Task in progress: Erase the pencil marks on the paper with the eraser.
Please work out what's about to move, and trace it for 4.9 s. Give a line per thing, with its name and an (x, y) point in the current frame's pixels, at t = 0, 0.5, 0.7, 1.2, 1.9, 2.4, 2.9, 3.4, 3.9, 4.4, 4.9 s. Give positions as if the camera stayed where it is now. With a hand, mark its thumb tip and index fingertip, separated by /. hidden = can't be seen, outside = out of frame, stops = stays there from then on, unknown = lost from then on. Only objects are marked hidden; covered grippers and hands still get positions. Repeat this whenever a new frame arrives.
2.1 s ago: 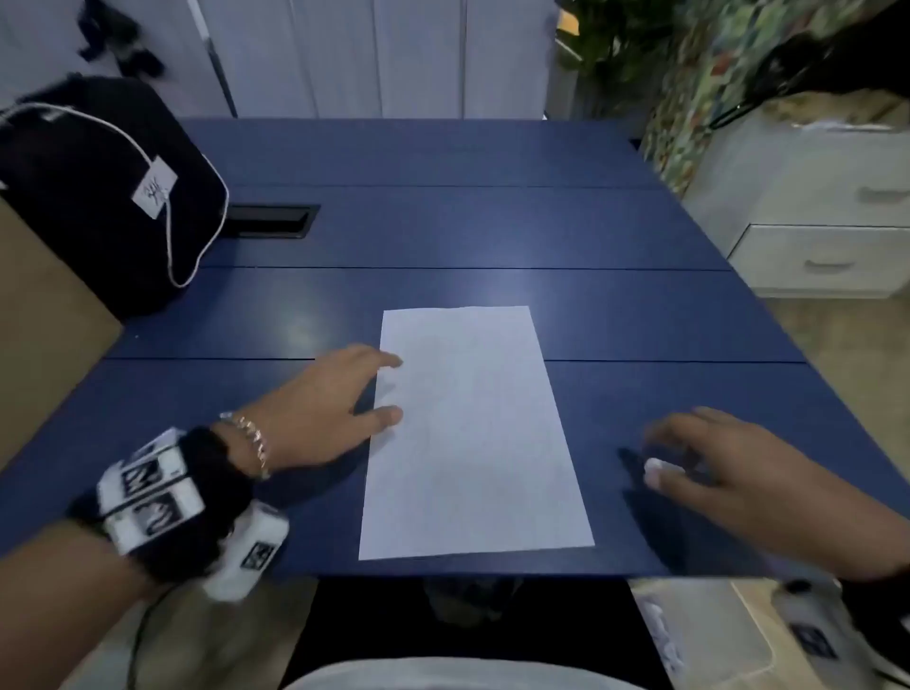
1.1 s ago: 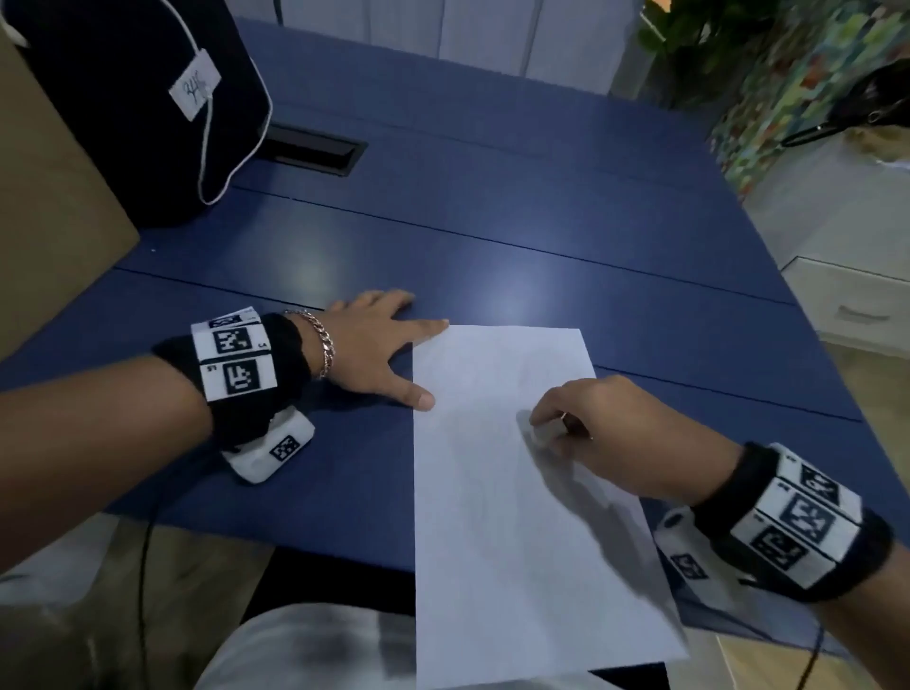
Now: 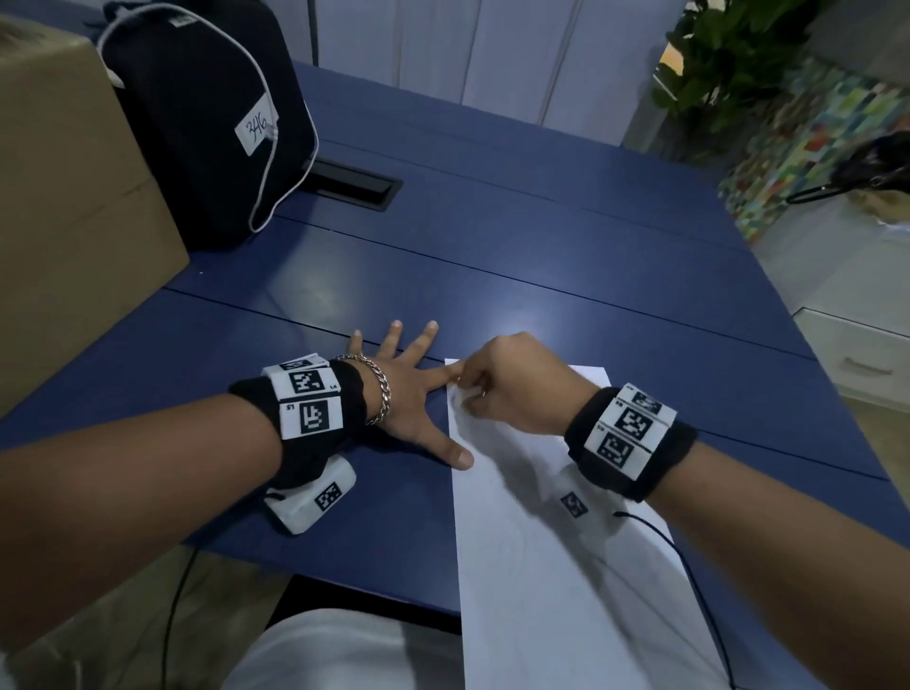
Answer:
small white eraser: (462, 397) (489, 369) (482, 384) (479, 384) (501, 386) (492, 396) (514, 384) (496, 413) (508, 383) (509, 412) (526, 392)
left hand: (473, 468)/(469, 358) (473, 469)/(472, 357) (472, 469)/(471, 356) (472, 469)/(469, 357) (480, 481)/(476, 359) (485, 481)/(475, 360) (485, 482)/(475, 361) (484, 484)/(486, 366) (486, 484)/(478, 362) (490, 487)/(490, 366) (486, 485)/(488, 370)
right hand: (477, 402)/(468, 399) (499, 376)/(491, 370) (493, 392)/(483, 385) (490, 396)/(477, 385) (511, 388)/(503, 385) (508, 401)/(498, 398) (526, 393)/(512, 388) (512, 425)/(498, 423) (525, 380)/(516, 388) (528, 418)/(511, 412) (541, 396)/(526, 391)

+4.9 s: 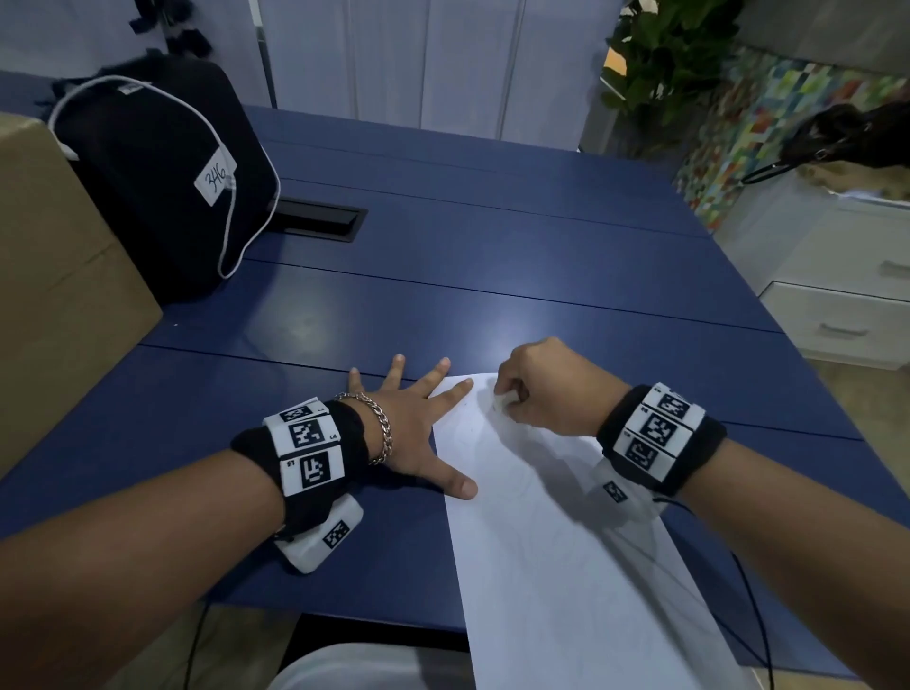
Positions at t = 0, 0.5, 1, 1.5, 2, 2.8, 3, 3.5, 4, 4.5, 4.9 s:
white sheet of paper: (555, 519) (555, 519) (555, 519) (555, 519) (555, 519) (555, 519) (555, 519) (576, 530) (580, 534) (573, 524) (573, 524)
small white eraser: (503, 401) (475, 445) (494, 409) (461, 451) (469, 400) (481, 426) (503, 414) (588, 457) (508, 408) (502, 414) (504, 450)
left hand: (475, 497)/(467, 384) (474, 500)/(467, 384) (475, 498)/(462, 380) (473, 498)/(451, 371) (476, 497)/(451, 370) (477, 499)/(450, 372) (478, 497)/(450, 371) (476, 497)/(436, 409) (474, 476)/(507, 383) stops
right hand: (518, 403)/(504, 400) (497, 450)/(496, 458) (509, 409)/(500, 412) (481, 460)/(479, 461) (481, 403)/(474, 403) (497, 427)/(489, 425) (516, 418)/(506, 418) (607, 461)/(589, 459) (516, 412)/(509, 406) (517, 421)/(501, 413) (517, 451)/(503, 442)

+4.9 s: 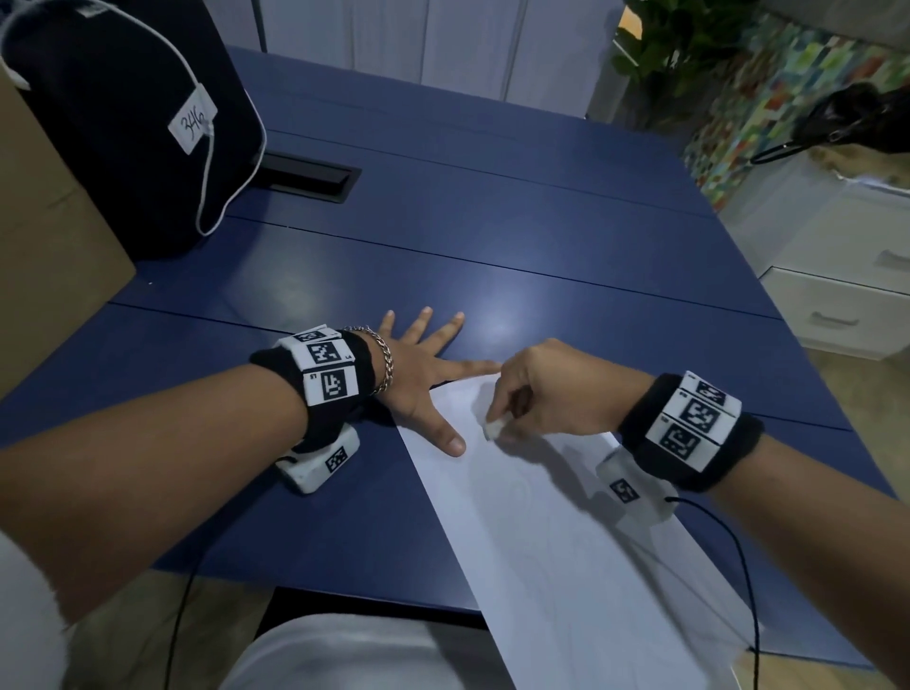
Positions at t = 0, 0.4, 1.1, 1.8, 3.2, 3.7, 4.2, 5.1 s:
small white eraser: (493, 428) (491, 424) (544, 437) (502, 435) (522, 430) (537, 414) (519, 438) (528, 423)
left hand: (461, 455)/(495, 361) (462, 455)/(493, 361) (462, 453)/(500, 363) (474, 469)/(524, 361) stops
right hand: (507, 430)/(493, 420) (506, 422)/(488, 414) (561, 444)/(544, 437) (515, 440)/(512, 439) (538, 432)/(527, 428) (552, 416)/(543, 418) (537, 445)/(539, 451) (544, 425)/(542, 434)

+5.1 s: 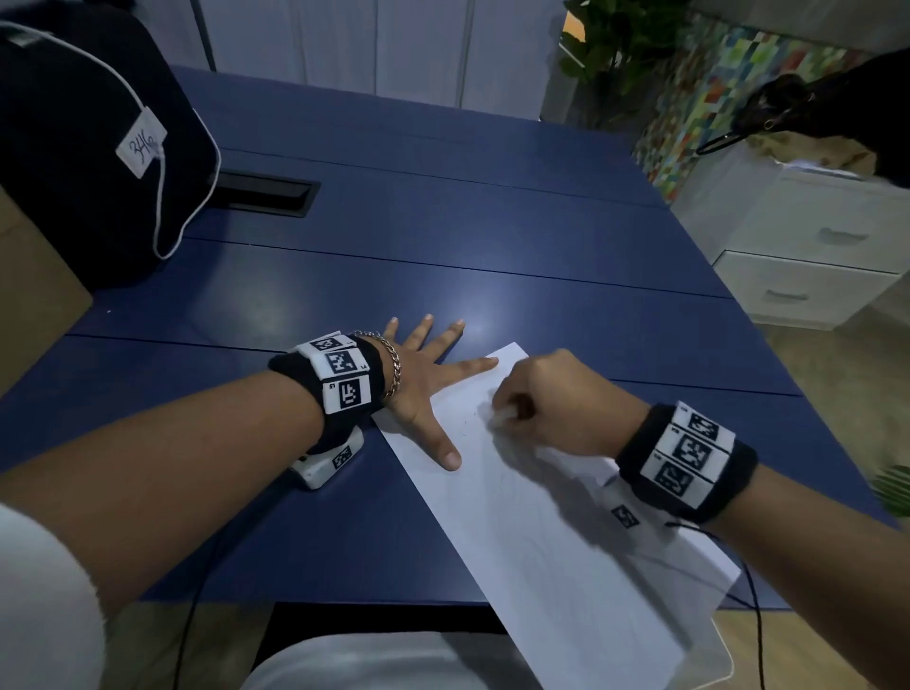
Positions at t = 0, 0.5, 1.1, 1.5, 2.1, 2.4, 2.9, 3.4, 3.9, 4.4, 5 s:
white sheet of paper: (545, 495) (581, 471) (582, 473) (582, 473) (582, 473) (582, 473) (547, 485) (484, 486) (469, 481) stops
small white eraser: (502, 417) (514, 417) (488, 403) (470, 437) (500, 459) (608, 421) (601, 498) (572, 470) (569, 381) (552, 401) (560, 385)
left hand: (451, 471)/(491, 358) (455, 467)/(487, 375) (454, 476)/(488, 356) (453, 475)/(484, 354) (454, 476)/(485, 357) (470, 449)/(484, 347) (467, 453)/(477, 394) (468, 460)/(485, 366) (538, 488)/(531, 370) (544, 492)/(532, 367) (546, 495)/(534, 369)
right hand: (517, 418)/(516, 426) (533, 418)/(514, 414) (504, 410)/(507, 418) (491, 447)/(492, 454) (520, 456)/(508, 454) (620, 431)/(606, 423) (615, 507)/(623, 517) (590, 473)/(590, 484) (577, 386)/(567, 381) (565, 404)/(555, 405) (571, 385)/(555, 385)

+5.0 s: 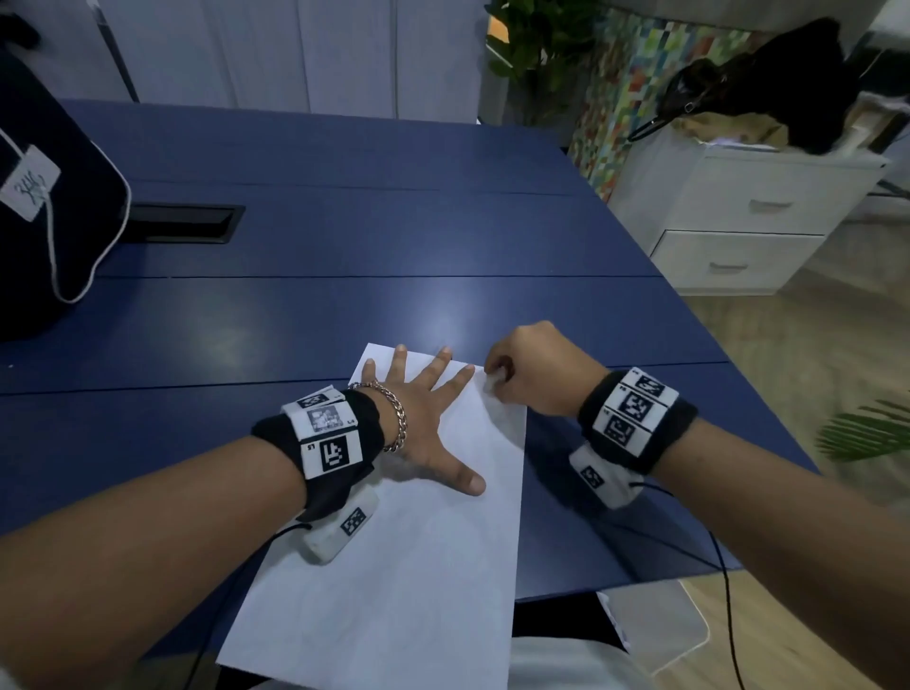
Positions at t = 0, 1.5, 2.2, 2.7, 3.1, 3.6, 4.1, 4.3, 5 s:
white sheet of paper: (409, 492) (411, 494) (423, 497) (423, 497) (424, 497) (471, 510) (478, 509) stops
small white eraser: (493, 380) (502, 419) (507, 413) (516, 382) (511, 407) (521, 383) (512, 404) (516, 394) (523, 407)
left hand: (486, 491)/(470, 368) (484, 495)/(475, 369) (506, 491)/(490, 370) (505, 492)/(489, 366) (505, 495)/(488, 367) (481, 469)/(477, 364) (468, 475)/(485, 361) stops
right hand: (504, 378)/(490, 380) (512, 422)/(493, 411) (517, 419)/(499, 412) (528, 389)/(514, 385) (523, 413)/(508, 410) (528, 384)/(516, 386) (522, 408)/(509, 408) (528, 397)/(515, 396) (531, 409)/(518, 404)

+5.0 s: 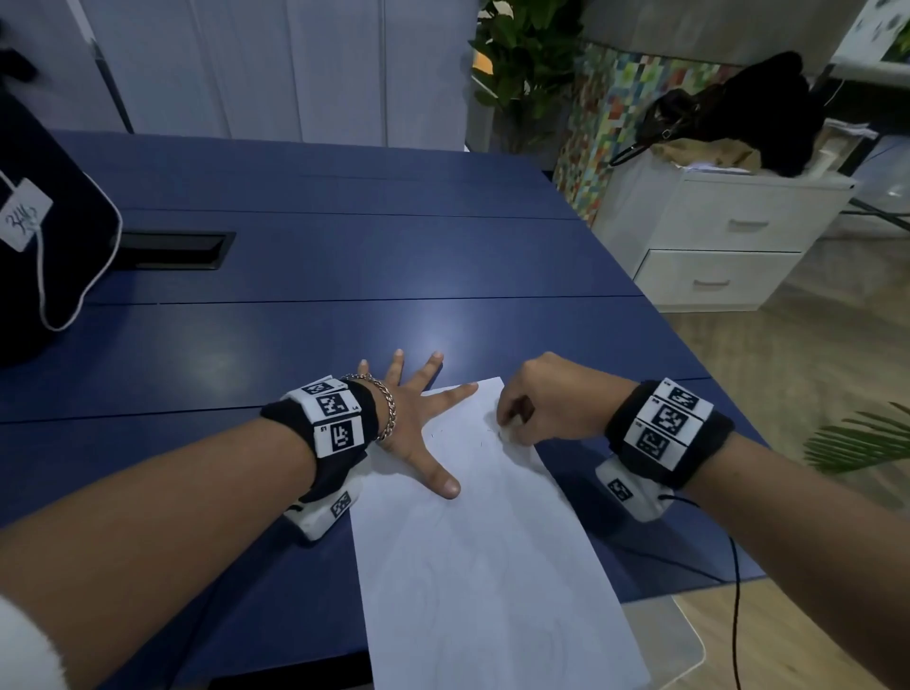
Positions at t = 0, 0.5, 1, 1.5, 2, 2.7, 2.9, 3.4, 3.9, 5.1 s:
white sheet of paper: (468, 532) (468, 532) (466, 542) (471, 520) stops
small white eraser: (509, 428) (509, 459) (554, 531) (518, 500) (417, 481) (417, 462) (424, 423) (399, 479) (395, 435) (432, 473)
left hand: (454, 499)/(471, 384) (459, 495)/(476, 385) (340, 517)/(369, 457) (396, 529)/(393, 404) (409, 534)/(412, 407) (411, 535)/(412, 407) (412, 534)/(413, 404) (411, 534)/(394, 394) (412, 531)/(385, 387) (437, 537)/(421, 398)
right hand: (517, 430)/(504, 425) (520, 461)/(505, 463) (565, 543)/(553, 538) (526, 511)/(508, 501) (432, 484)/(421, 483) (431, 465)/(433, 473) (433, 432)/(419, 428) (413, 482)/(416, 484) (405, 441)/(396, 435) (449, 477)/(452, 481)

